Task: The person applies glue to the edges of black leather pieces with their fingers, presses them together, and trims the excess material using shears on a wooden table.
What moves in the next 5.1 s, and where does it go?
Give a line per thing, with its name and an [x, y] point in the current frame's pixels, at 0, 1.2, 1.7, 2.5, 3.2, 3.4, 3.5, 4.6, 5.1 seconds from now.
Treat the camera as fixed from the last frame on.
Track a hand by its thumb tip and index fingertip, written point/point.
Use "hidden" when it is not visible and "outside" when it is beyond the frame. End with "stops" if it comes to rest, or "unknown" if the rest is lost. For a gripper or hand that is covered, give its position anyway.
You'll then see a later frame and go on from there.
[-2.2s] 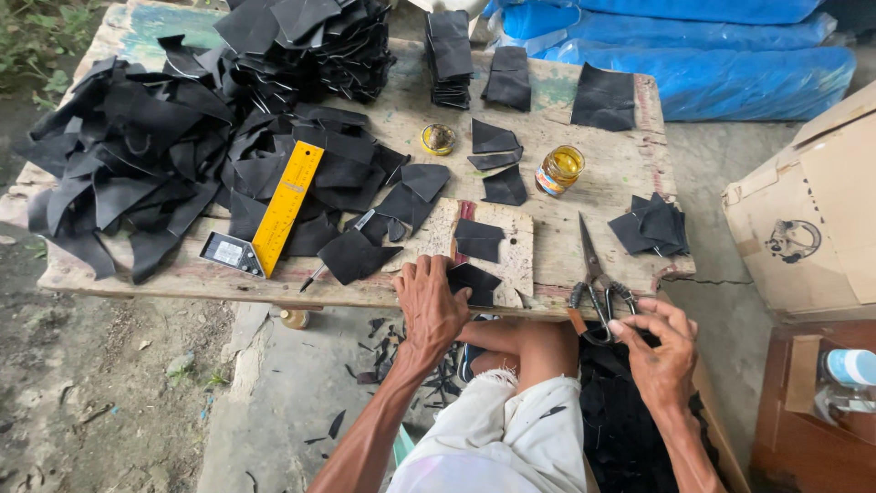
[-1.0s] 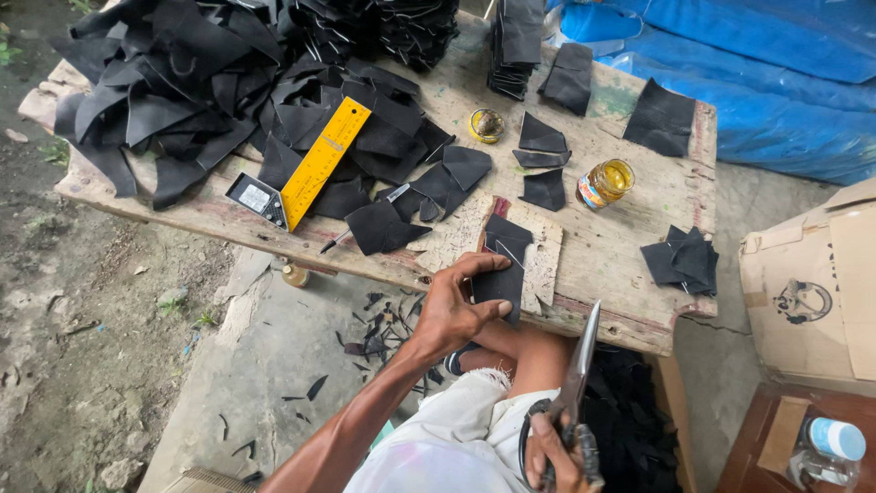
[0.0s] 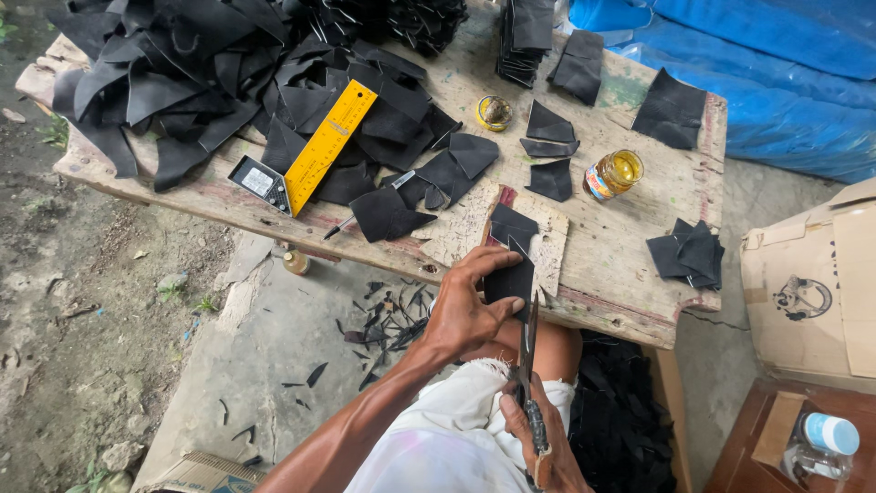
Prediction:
large metal shears: [524, 381] [524, 384] [545, 395] [532, 381] [531, 390] [528, 395] [528, 396] [531, 395] [584, 366]
black leather piece with pointed tip: [509, 283] [515, 307] [517, 290] [518, 295] [520, 305] [517, 309] [517, 311] [521, 326] [512, 312]
left hand: [520, 307]/[521, 260] [528, 307]/[502, 301] [527, 317]/[522, 276] [526, 320]/[528, 278] [525, 326]/[527, 287] [524, 330]/[526, 291] [524, 331]/[525, 292] [528, 353]/[531, 313] [517, 329]/[519, 301]
right hand: [504, 393]/[505, 390] [499, 390]/[506, 385] [514, 412]/[524, 412] [506, 398]/[512, 397] [509, 404]/[512, 408] [510, 410]/[510, 411] [511, 412]/[510, 412] [511, 398]/[509, 408] [562, 378]/[581, 394]

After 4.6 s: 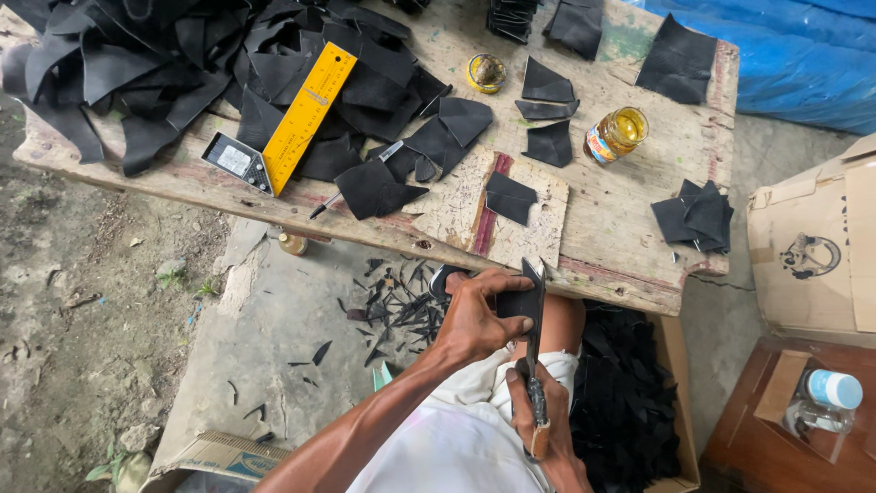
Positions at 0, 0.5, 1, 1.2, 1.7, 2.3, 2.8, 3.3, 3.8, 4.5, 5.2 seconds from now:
large metal shears: [532, 367] [586, 336] [617, 267] [614, 258] [619, 249] stops
black leather piece with pointed tip: [520, 300] [510, 285] [495, 248] [498, 244] [490, 240] [490, 239] [490, 239] [490, 239] [490, 238] [494, 242] [490, 236]
left hand: [527, 328]/[530, 286] [516, 303]/[517, 273] [490, 234]/[486, 216] [491, 227]/[485, 215] [488, 228]/[486, 214] [496, 214]/[513, 181] [485, 210]/[503, 190] [488, 200]/[505, 177] [477, 271]/[484, 246] [465, 272]/[494, 245] [462, 282]/[493, 246]
right hand: [512, 372]/[510, 381] [564, 350]/[583, 364] [610, 296]/[645, 278] [614, 289]/[643, 265] [512, 258]/[511, 239] [506, 267]/[509, 241] [503, 267]/[507, 239] [504, 266]/[505, 238] [507, 263]/[513, 241] [516, 264]/[514, 241] [505, 260]/[504, 239]

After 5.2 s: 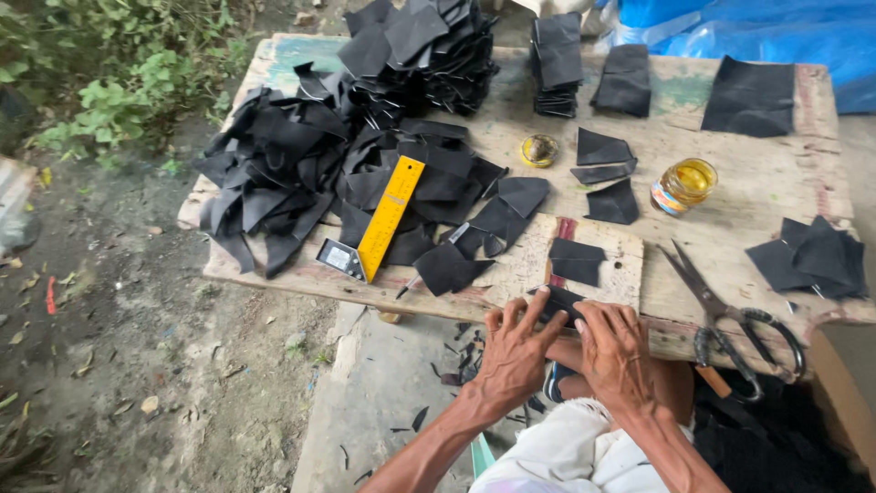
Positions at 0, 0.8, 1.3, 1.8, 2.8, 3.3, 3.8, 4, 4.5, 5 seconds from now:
yellow try square: [389, 218] [389, 218] [389, 218] [394, 221] [294, 183] stops
angular dark gray leather scrap: hidden hidden hidden hidden hidden [348, 182] [423, 212] stops
left hand: [537, 351]/[563, 314] [474, 283]/[469, 252] [554, 229]/[550, 189] [448, 205]/[433, 180] [336, 198]/[308, 182] [342, 189]/[328, 174] [391, 253]/[388, 233] [334, 222]/[333, 225] [336, 225]/[315, 216] [335, 235]/[311, 208]
right hand: [579, 328]/[576, 307] [576, 336]/[568, 306] [535, 361]/[565, 317] [581, 339]/[572, 316] [591, 332]/[578, 305] [595, 332]/[579, 305] [590, 335]/[576, 307] [591, 336]/[577, 307] [589, 333]/[575, 306] [584, 333]/[571, 305]

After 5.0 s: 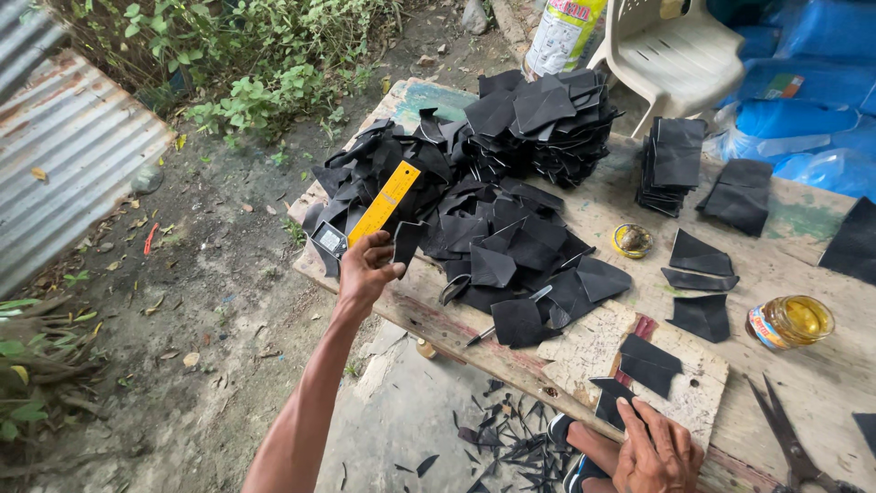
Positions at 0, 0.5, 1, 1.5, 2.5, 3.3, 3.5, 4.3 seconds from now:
large metal shears: [799, 461] [799, 461] [799, 461] [799, 461] [810, 476] outside outside outside
small black leather strip: [407, 242] [453, 273] [626, 361] [647, 383] [551, 385] [507, 425] [473, 409] [467, 394]
left hand: [402, 266]/[387, 236] [442, 286]/[442, 273] [608, 352]/[615, 341] [625, 366]/[641, 356] [535, 395]/[510, 344] [513, 437]/[495, 406] [478, 420]/[457, 392] [477, 408]/[454, 375]
right hand: [632, 439]/[623, 404] [626, 441]/[628, 406] [626, 478]/[627, 416] [616, 464]/[627, 416] outside outside outside outside

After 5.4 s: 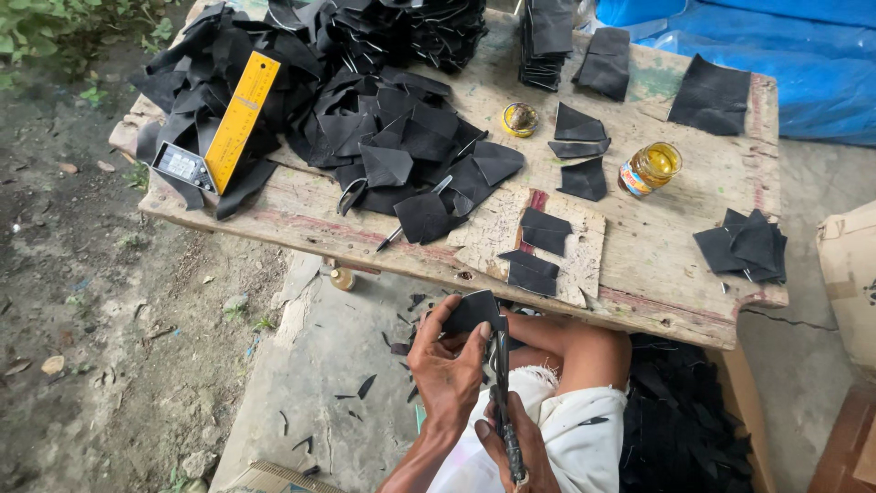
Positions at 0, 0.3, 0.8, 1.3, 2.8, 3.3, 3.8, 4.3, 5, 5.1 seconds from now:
large metal shears: [501, 394] [503, 389] [509, 392] [603, 363] [545, 412] [570, 382] [525, 387] [522, 374] stops
small black leather strip: [474, 314] [474, 315] [483, 315] [521, 329] [527, 315] [513, 286] [512, 283] [508, 285] [507, 292] [507, 292]
left hand: [484, 325]/[457, 296] [485, 327]/[461, 297] [490, 328]/[470, 298] [513, 349]/[488, 280] [508, 327]/[528, 307] [502, 304]/[501, 271] [501, 312]/[502, 271] stops
right hand: [479, 421]/[491, 410] [481, 419]/[491, 407] [490, 414]/[492, 423] [567, 375]/[558, 385] [525, 427]/[529, 446] [551, 425]/[555, 426] [505, 419]/[514, 409] [499, 401]/[508, 396] [513, 409]/[511, 408] [515, 409]/[512, 410]

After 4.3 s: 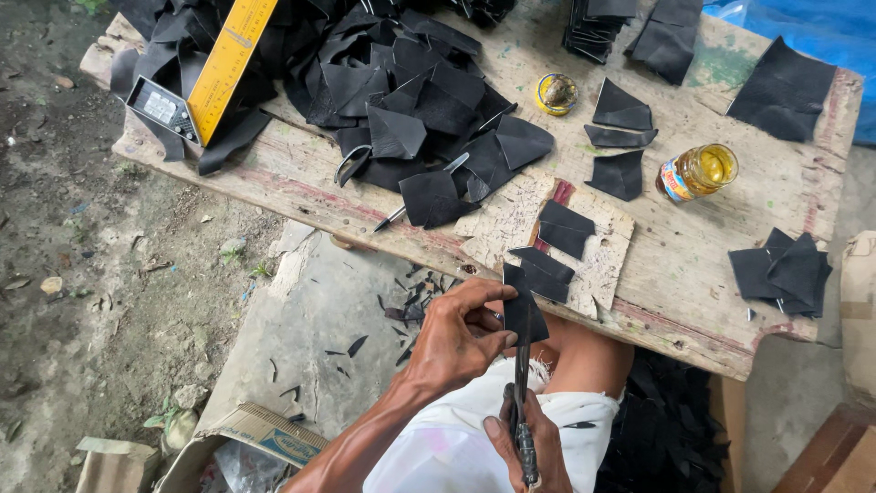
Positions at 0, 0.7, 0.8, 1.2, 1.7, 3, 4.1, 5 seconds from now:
large metal shears: [520, 390] [520, 394] [520, 394] [517, 397] [527, 398] [695, 314] [671, 301] [671, 301]
small black leather strip: [521, 308] [519, 315] [519, 316] [515, 318] [525, 336] [520, 314] [539, 260] [570, 261]
left hand: [508, 339]/[513, 293] [503, 335]/[513, 287] [505, 336]/[513, 287] [507, 327]/[514, 289] [515, 351]/[525, 298] [501, 331]/[514, 306] [515, 267]/[519, 257] [554, 245]/[563, 237]
right hand: [492, 417]/[502, 411] [506, 425]/[503, 421] [507, 424]/[504, 424] [503, 427]/[502, 429] [507, 411]/[508, 412] [673, 341]/[736, 341] [557, 316]/[563, 291] [559, 314]/[567, 286]

